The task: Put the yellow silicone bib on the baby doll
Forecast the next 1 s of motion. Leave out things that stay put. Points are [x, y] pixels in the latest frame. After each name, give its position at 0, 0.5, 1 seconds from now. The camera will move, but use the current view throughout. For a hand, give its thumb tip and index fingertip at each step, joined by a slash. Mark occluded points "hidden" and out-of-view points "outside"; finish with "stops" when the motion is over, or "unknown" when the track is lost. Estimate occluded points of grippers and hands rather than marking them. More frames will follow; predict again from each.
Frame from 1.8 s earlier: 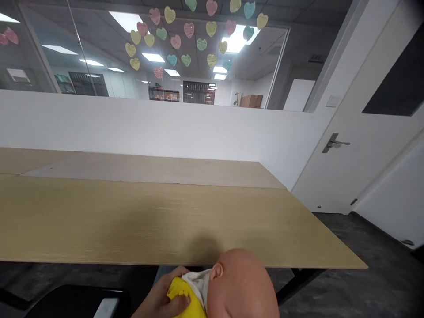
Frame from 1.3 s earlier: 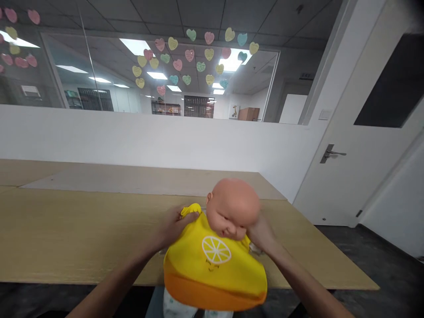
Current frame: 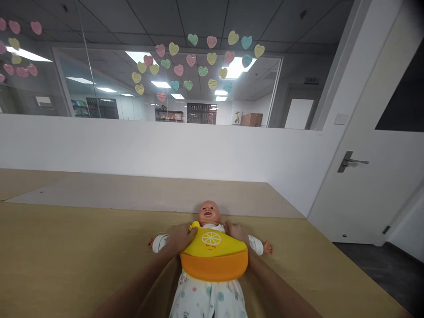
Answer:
left hand: [196, 226]/[194, 229] [193, 210]/[191, 222] [199, 218]/[196, 224]
right hand: [226, 229]/[227, 230] [229, 211]/[226, 214] [222, 209]/[222, 206]

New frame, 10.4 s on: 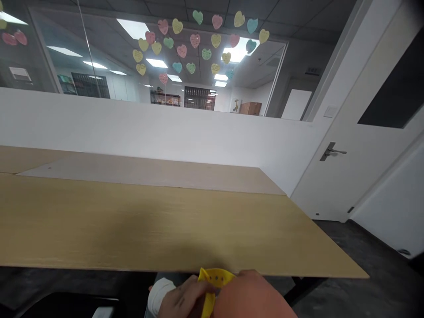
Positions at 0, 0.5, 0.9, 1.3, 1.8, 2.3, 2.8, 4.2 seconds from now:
baby doll: [244, 302] outside outside outside outside outside outside outside
yellow silicone bib: [211, 293] outside outside outside outside outside outside outside
right hand: [250, 296]/[236, 277] [219, 315]/outside [207, 314]/outside [204, 304]/outside [207, 299]/outside [212, 294]/[215, 312] [223, 281]/[220, 281] outside/[227, 311]

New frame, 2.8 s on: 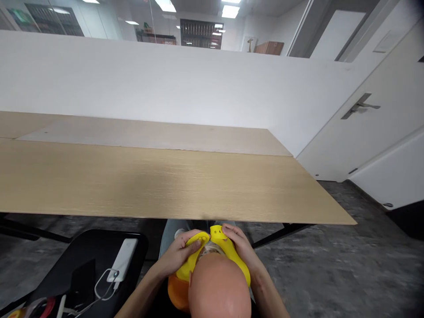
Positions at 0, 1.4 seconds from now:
baby doll: [217, 283] [205, 269]
yellow silicone bib: [185, 276] [232, 283]
left hand: [204, 240]/[209, 242] [190, 254]/[200, 238]
right hand: [224, 227]/[221, 226] [233, 252]/[227, 246]

